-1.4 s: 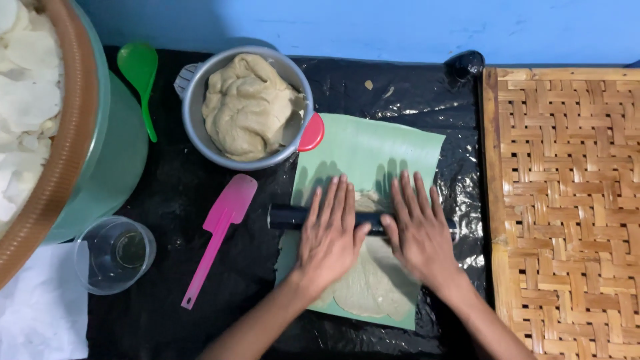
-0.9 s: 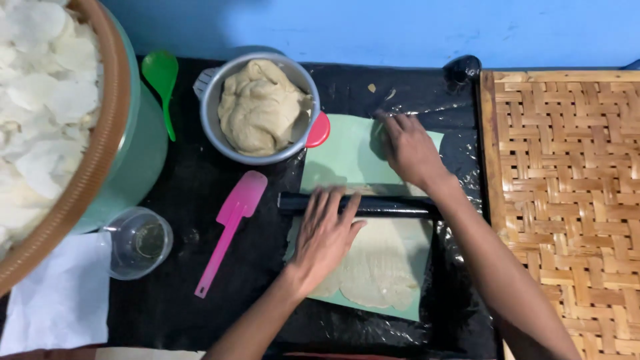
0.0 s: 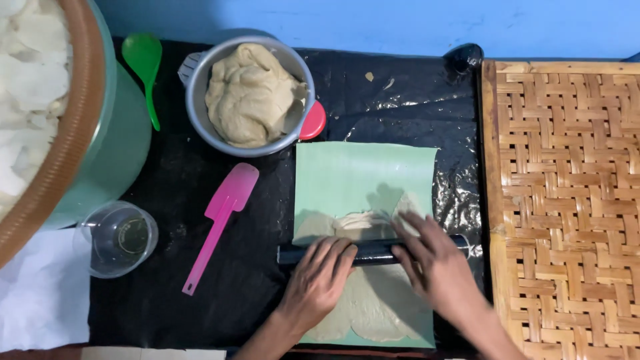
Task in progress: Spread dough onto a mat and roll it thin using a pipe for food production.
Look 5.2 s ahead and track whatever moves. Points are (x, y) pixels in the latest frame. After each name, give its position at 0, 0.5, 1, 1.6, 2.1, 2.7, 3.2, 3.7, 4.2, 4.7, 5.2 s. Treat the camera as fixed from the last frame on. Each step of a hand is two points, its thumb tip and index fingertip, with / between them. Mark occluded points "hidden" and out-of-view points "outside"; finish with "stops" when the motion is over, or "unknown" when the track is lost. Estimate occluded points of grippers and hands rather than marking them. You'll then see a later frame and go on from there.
black rolling pipe: (372, 252) (375, 232) (369, 215) (373, 221) (370, 195) (369, 178) (393, 257) (396, 231) (395, 251) (393, 219) (392, 241)
left hand: (350, 270)/(352, 244) (365, 233)/(345, 193) (359, 198)/(336, 157) (357, 238)/(344, 201) (362, 181)/(343, 143) (348, 196)/(345, 162) (372, 275)/(368, 245) (381, 220)/(362, 178) (373, 268)/(358, 229) (380, 202)/(359, 159) (357, 250)/(357, 220)
right hand: (397, 255)/(394, 222) (390, 231)/(398, 193) (381, 181)/(391, 141) (394, 232)/(402, 199) (383, 174)/(387, 138) (400, 120)/(404, 102) (394, 264)/(404, 235) (393, 214)/(404, 178) (392, 255)/(410, 216) (389, 189)/(408, 150) (408, 257)/(418, 231)

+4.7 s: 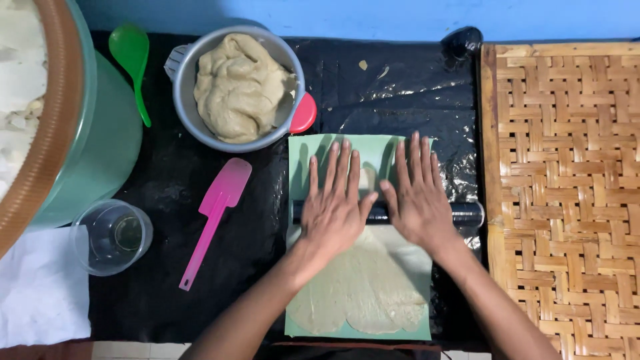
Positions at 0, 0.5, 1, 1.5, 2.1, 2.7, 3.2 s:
black rolling pipe: (388, 213) (387, 234) (390, 200) (385, 221) (385, 179) (383, 187) (387, 155)
left hand: (375, 196)/(353, 152) (351, 244)/(350, 215) (373, 179)/(352, 138) (364, 243)/(351, 203) (377, 151)/(352, 107) (367, 202)/(354, 162) (377, 144)/(364, 107)
right hand: (383, 182)/(403, 142) (403, 250)/(413, 224) (399, 180)/(411, 145) (397, 231)/(408, 195) (395, 137)/(412, 102) (390, 196)/(404, 161) (401, 122)/(410, 95)

